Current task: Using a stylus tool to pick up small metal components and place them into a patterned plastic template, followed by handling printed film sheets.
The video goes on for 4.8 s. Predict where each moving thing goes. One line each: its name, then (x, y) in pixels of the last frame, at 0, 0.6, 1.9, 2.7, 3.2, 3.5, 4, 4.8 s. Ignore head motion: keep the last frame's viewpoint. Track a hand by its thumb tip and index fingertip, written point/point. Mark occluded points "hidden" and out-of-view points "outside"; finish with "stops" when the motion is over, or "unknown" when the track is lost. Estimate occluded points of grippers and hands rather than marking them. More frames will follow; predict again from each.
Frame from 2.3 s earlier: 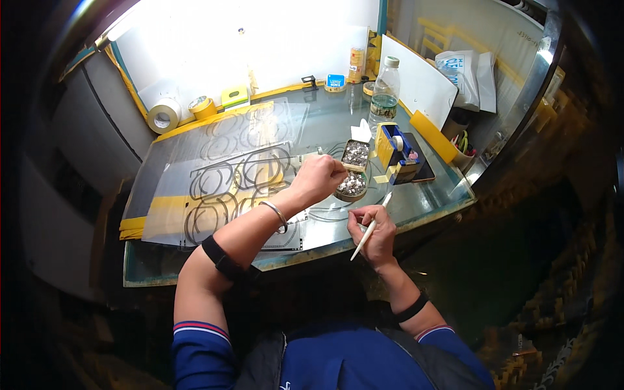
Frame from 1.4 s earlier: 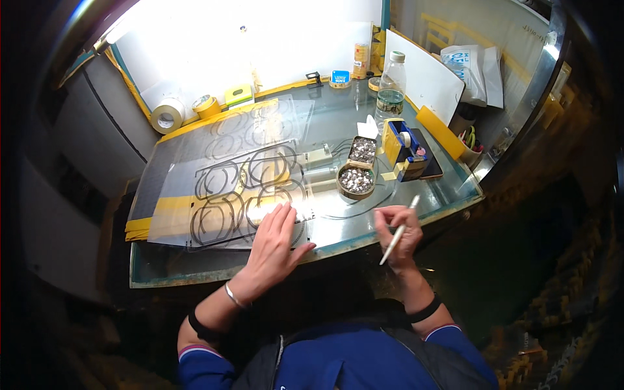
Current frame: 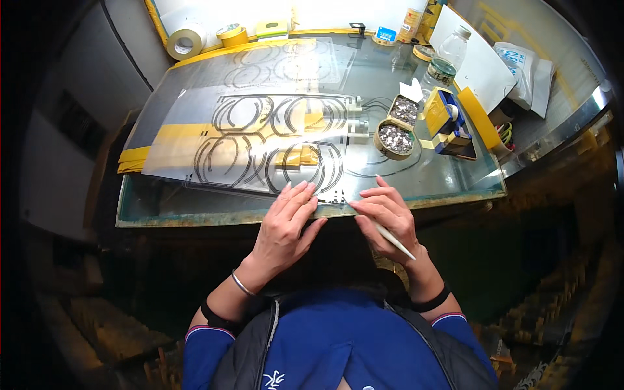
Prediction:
white stylus knife: (386, 235) (373, 210) (359, 203) (380, 219) (385, 225) (390, 218) (393, 219) (386, 227)
left hand: (321, 222)/(316, 198) (319, 205)/(317, 199) (323, 205)/(326, 197) (308, 220)/(317, 228) (318, 232)/(329, 234) (325, 219)/(329, 218) (336, 208)/(338, 196) (334, 206)/(339, 201)
right hand: (358, 218)/(354, 204) (348, 194)/(344, 182) (340, 193)/(343, 189) (337, 209)/(337, 198) (334, 226)/(338, 211) (341, 215)/(352, 201) (347, 206)/(364, 199) (343, 212)/(364, 214)

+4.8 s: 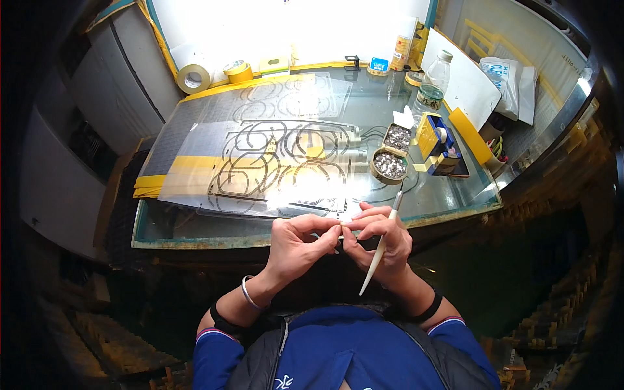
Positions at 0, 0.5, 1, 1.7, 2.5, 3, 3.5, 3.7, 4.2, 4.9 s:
white stylus knife: (382, 244) (383, 242) (395, 230) (409, 213) (437, 234) (494, 241) (458, 232) (391, 208) (380, 208) (385, 224)
clear film sheets printed with black rings: (283, 170) (283, 170) (284, 166) (284, 166) (284, 166) (290, 164) (276, 166) (278, 189) (277, 202) (293, 152)
left hand: (336, 228)/(340, 224) (335, 228)/(341, 226) (328, 220)/(333, 229) (383, 156)/(373, 162) (344, 208)/(362, 182) (299, 227)/(323, 203) (279, 211)/(283, 204) (276, 249)/(273, 247) (287, 277)/(285, 278) (312, 233)/(309, 207)
right hand: (343, 233)/(362, 234) (345, 232)/(370, 237) (356, 219)/(378, 216) (391, 198)/(404, 202) (426, 203)/(438, 212) (491, 224)/(494, 231) (444, 205)/(451, 206) (367, 198)/(375, 191) (355, 198)/(366, 194) (369, 205)/(363, 193)

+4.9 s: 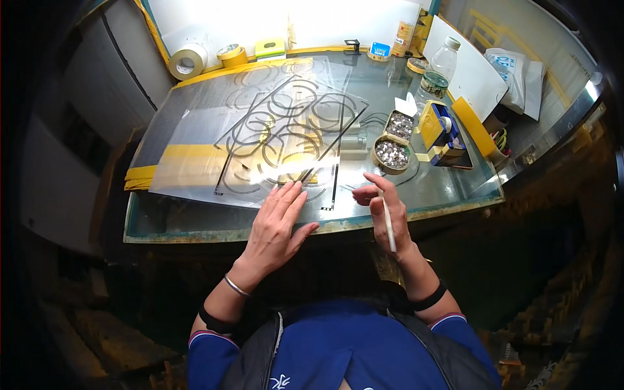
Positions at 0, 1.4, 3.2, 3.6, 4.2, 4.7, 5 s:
white stylus knife: (387, 216) (361, 227) (361, 219) (357, 213) stops
clear film sheets printed with black rings: (290, 138) (293, 152) (300, 139) (307, 138) stops
left hand: (309, 224)/(306, 197) (319, 233)/(317, 229) (327, 223)/(331, 216) (328, 227)/(330, 220) (328, 227)/(320, 216) (332, 221)/(322, 217) (332, 217)/(321, 216)
right hand: (370, 196)/(364, 183) (339, 231)/(336, 225) (351, 217)/(352, 217) (338, 213)/(347, 207) (335, 211)/(347, 208) stops

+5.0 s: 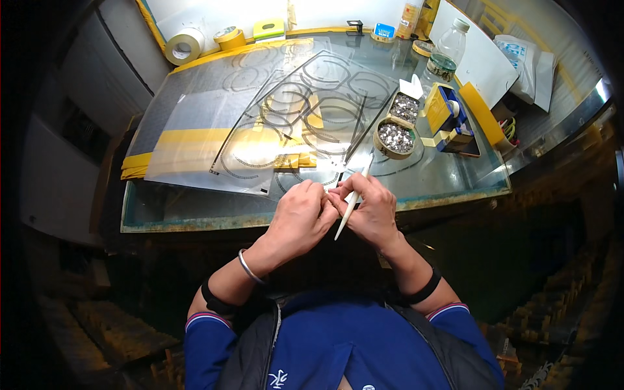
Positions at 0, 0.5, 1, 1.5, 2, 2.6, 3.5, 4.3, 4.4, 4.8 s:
white stylus knife: (354, 198) (357, 200) (355, 207) (372, 218) (348, 198) (385, 224) hidden (441, 202) (434, 194) (422, 173)
clear film sheets printed with black rings: (304, 121) (304, 119) (297, 123) (297, 123) (295, 122) (291, 123) (322, 114) stops
left hand: (331, 204)/(319, 203) (312, 210)/(316, 200) (320, 217)/(325, 203) (318, 210)/(323, 195) (317, 210)/(323, 196) (318, 209)/(322, 197) (317, 199)/(319, 193) (322, 184)/(327, 179) (331, 169)/(334, 164) (386, 127)/(388, 118)
right hand: (332, 196)/(347, 192) (334, 197)/(349, 195) (335, 208)/(346, 206) (341, 216)/(354, 218) (337, 200)/(340, 197) (363, 219)/(378, 226) (489, 206)/(490, 216) (430, 176)/(442, 180) (415, 172)/(425, 170) (412, 154)/(407, 157)

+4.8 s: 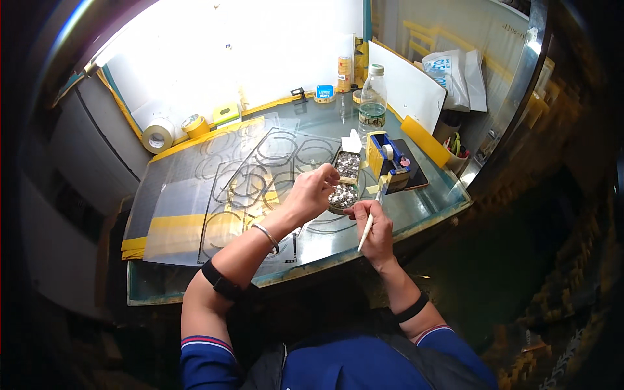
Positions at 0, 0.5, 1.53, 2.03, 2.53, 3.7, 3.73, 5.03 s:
white stylus knife: (371, 218) (366, 234) (340, 277) (333, 284) (326, 264) (326, 263) (326, 263) (322, 257)
clear film sheets printed with black rings: (263, 193) (261, 202) (247, 224) (247, 223) (248, 222) (249, 220) stops
left hand: (332, 187)/(333, 178) (295, 267)/(284, 240) (296, 285)/(289, 266) (296, 284)/(290, 269) (292, 265)/(289, 259) (294, 275)/(291, 265) (293, 275)/(290, 265) (296, 267)/(292, 264)
right hand: (357, 205)/(356, 208) (352, 219)/(344, 204) (318, 274)/(315, 268) (316, 274)/(314, 272) (306, 255)/(303, 243) (302, 261)/(301, 253) (302, 261)/(300, 253) (307, 253)/(312, 251)

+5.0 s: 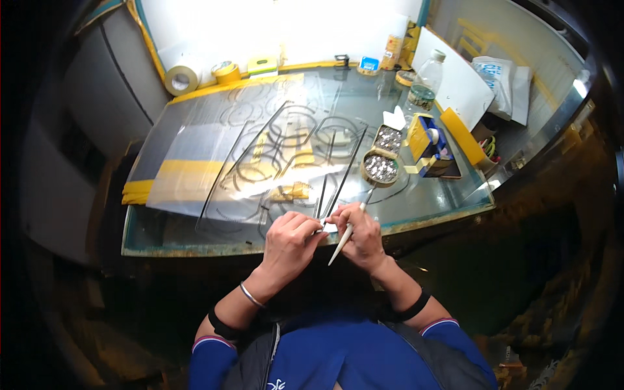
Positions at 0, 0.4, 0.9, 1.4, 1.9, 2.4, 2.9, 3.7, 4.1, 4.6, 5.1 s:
white stylus knife: (350, 228) (347, 230) (345, 231) (402, 236) (446, 245) (484, 246) (474, 245) (404, 186) stops
clear film sheets printed with black rings: (283, 172) (282, 174) (281, 175) (287, 167) (287, 167) (296, 160) (282, 171) (250, 181) (249, 178) (254, 105) (283, 116)
left hand: (321, 235)/(317, 231) (322, 228)/(320, 225) (320, 230)/(319, 221) (352, 185)/(353, 175) (371, 158)/(374, 150) (284, 273)/(299, 207) (282, 233)/(291, 217) (198, 242)/(187, 227) (218, 231)/(212, 223) (204, 115)/(207, 115) (232, 122)/(213, 118)
right hand: (334, 222)/(341, 220) (334, 223)/(341, 217) (333, 221)/(341, 217) (386, 218)/(393, 215) (440, 224)/(443, 225) (485, 227)/(488, 233) (478, 219)/(483, 212) (417, 187)/(418, 174) (411, 190)/(412, 181) (413, 194)/(413, 191) (414, 199)/(411, 198)

